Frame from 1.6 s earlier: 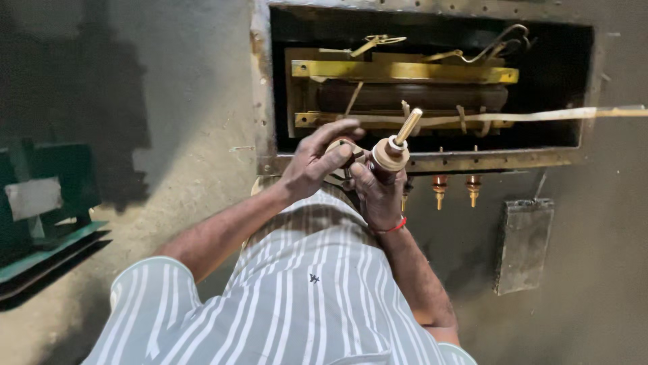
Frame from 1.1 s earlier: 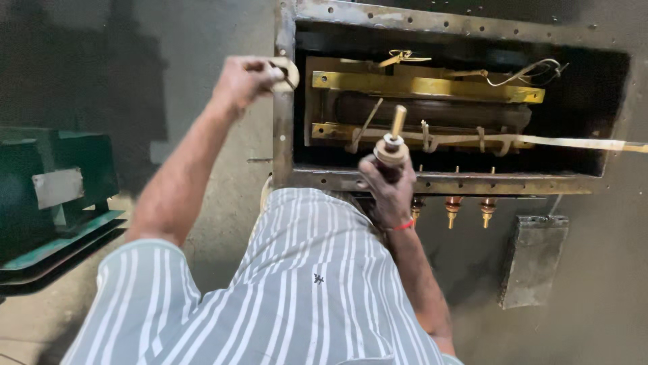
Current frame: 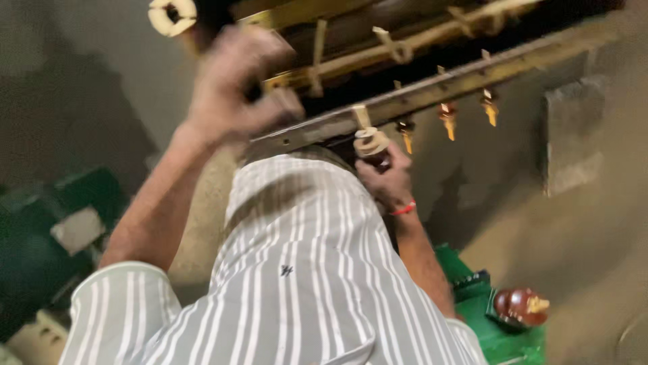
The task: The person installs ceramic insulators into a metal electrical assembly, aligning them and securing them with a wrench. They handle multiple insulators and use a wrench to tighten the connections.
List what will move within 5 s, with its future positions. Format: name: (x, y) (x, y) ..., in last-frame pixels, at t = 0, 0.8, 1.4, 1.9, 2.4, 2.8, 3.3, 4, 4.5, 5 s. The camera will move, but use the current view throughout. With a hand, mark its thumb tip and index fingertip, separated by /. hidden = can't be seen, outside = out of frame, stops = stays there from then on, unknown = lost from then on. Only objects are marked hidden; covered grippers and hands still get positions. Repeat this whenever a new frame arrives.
brown ceramic insulator with brass rod: (371, 145) (353, 178) (340, 179) (336, 184) (348, 168) (345, 185) (342, 175) (340, 147) (340, 147) (321, 145)
tan gasket ring: (371, 147) (350, 176) (336, 178) (333, 181) (346, 164) (340, 179) (328, 165) (302, 134) (303, 133) hidden
left hand: (289, 100)/(275, 66) (338, 187)/(349, 163) (325, 184)/(333, 160) (318, 180)/(319, 160) (342, 174)/(345, 156) (339, 180)/(338, 182) (328, 178)/(320, 179) (308, 112)/(310, 120) (307, 112)/(310, 117) (291, 130)/(285, 122)
right hand: (359, 159)/(366, 139) (349, 191)/(354, 168) (335, 192)/(343, 176) (330, 195)/(339, 177) (336, 182)/(368, 150) (332, 194)/(351, 171) (335, 173)/(342, 168) (331, 148)/(339, 140) (326, 148)/(332, 140) (314, 150)/(324, 146)

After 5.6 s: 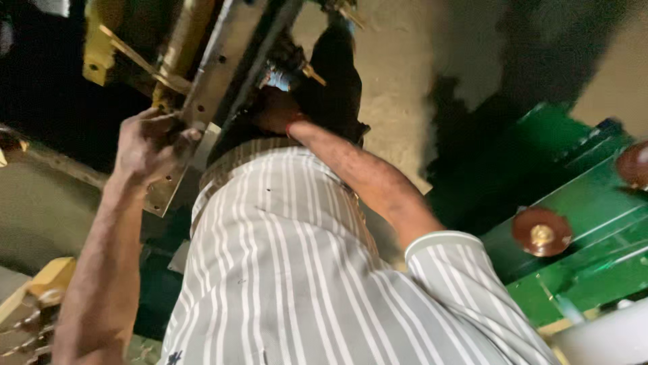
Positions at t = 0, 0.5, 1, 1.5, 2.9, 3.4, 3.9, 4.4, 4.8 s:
tan gasket ring: hidden (129, 85) (187, 30) hidden hidden hidden hidden hidden hidden
left hand: (198, 130)/(183, 130) (131, 93)/(114, 52) (182, 27)/(175, 14) (223, 50)/(215, 36) (206, 37)/(231, 42) (200, 23)/(239, 30) (177, 10)/(233, 21) (170, 6)/(231, 4) (189, 13)/(235, 35)
right hand: (235, 117)/(250, 101) (278, 113)/(297, 82) (188, 24)/(173, 7) (207, 48)/(189, 32) (202, 49)/(227, 57) (201, 38)/(227, 43) (195, 36)/(217, 41) (191, 45)/(212, 52) (194, 40)/(216, 48)

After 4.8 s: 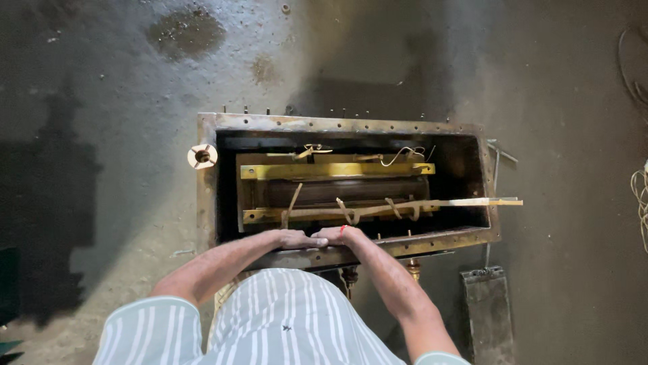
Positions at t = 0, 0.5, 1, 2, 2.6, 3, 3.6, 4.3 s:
brown ceramic collar with segmented cream face: (202, 156) (202, 156) (205, 157) (272, 230) (312, 238) hidden hidden hidden
round brass nut with washer: hidden hidden hidden (279, 239) (285, 230) (284, 222) (310, 234) (310, 246)
left hand: (330, 243)/(314, 252) (332, 250)/(330, 253) (232, 154)/(197, 132) (280, 235)/(266, 212) (283, 227)/(293, 216) (286, 222)/(290, 216) (326, 236)/(323, 228) (323, 249)/(315, 241)
right hand: (307, 242)/(303, 248) (306, 238)/(305, 244) (336, 230)/(336, 226) (296, 236)/(290, 223) (315, 234)/(311, 228) (302, 247)/(310, 231) (312, 250)/(309, 247) (330, 283)/(335, 279)

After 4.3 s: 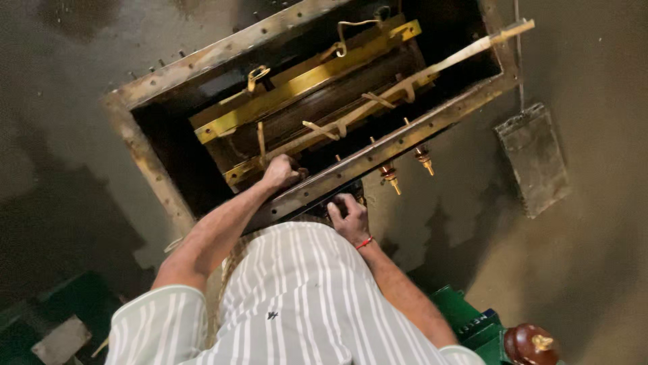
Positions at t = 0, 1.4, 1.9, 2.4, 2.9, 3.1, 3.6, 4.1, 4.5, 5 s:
brown ceramic insulator with brass rod: (332, 206) (322, 215) (322, 216) (317, 214) (315, 216) (317, 216) (317, 217) (318, 218) (316, 218) (322, 223)
left hand: (313, 171)/(304, 166) (316, 183)/(311, 175) (314, 182)/(305, 178) (315, 182)/(314, 177) (313, 183)/(312, 178) (318, 187)/(325, 169) (313, 187)/(314, 178) (315, 185)/(319, 177) (313, 185)/(311, 180) (318, 184)/(318, 181)
right hand: (330, 202)/(335, 196) (333, 224)/(331, 217) (338, 224)/(334, 221) (337, 221)/(326, 223) (338, 224)/(312, 231) (339, 225)/(323, 229) (345, 229)/(319, 232) (336, 225)/(327, 225) (342, 227)/(322, 235) (344, 227)/(332, 222)

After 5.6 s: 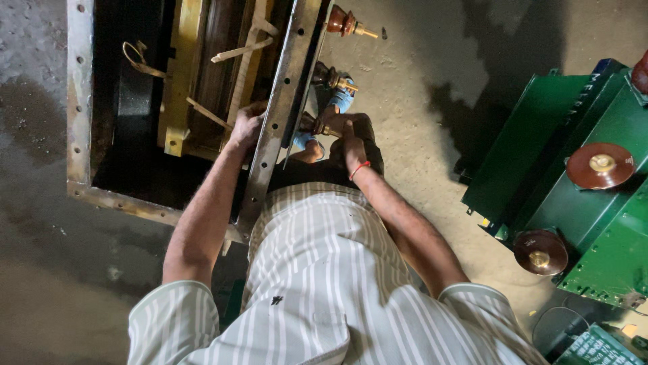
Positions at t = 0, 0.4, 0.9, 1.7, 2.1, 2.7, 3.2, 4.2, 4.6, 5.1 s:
left hand: (283, 97)/(284, 95) (283, 108)/(283, 102) (282, 102)/(288, 108) (286, 99)/(285, 96) (283, 95)/(284, 97) (286, 110)/(290, 108) (285, 105)/(291, 110) (288, 86)/(276, 113) (283, 94)/(285, 99) (280, 107)/(278, 111)
right hand: (343, 114)/(331, 144) (337, 114)/(328, 126) (336, 110)/(332, 119) (344, 111)/(337, 138) (338, 110)/(333, 134) (333, 115)/(326, 118) (331, 115)/(329, 117) (344, 105)/(330, 130) (330, 109)/(327, 127) (310, 125)/(318, 121)

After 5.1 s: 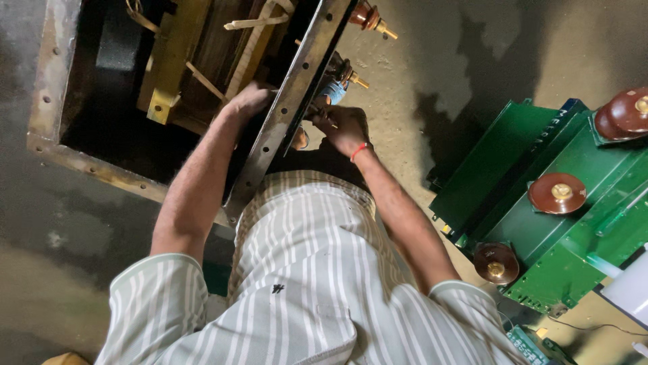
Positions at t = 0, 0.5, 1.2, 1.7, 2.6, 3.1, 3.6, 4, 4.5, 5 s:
round brass nut with washer: hidden hidden hidden (292, 91) (313, 113) (314, 113) (315, 113) (316, 114) (317, 118) (320, 118)
left hand: (282, 93)/(278, 96) (288, 89)/(279, 96) (301, 79)/(279, 97) (291, 88)/(302, 79) (317, 113)/(315, 108) (315, 101)/(311, 129) (307, 121)/(317, 110) (313, 118)/(313, 118) (311, 126)/(317, 116) (316, 127)/(319, 115)
right hand: (313, 118)/(320, 115) (311, 112)/(309, 107) (315, 126)/(316, 112) (316, 127)/(306, 109) (357, 168)/(359, 155) (373, 141)/(377, 130) (371, 141)/(376, 129) (363, 155)/(367, 141) (361, 158)/(365, 141) (361, 133)/(365, 116)

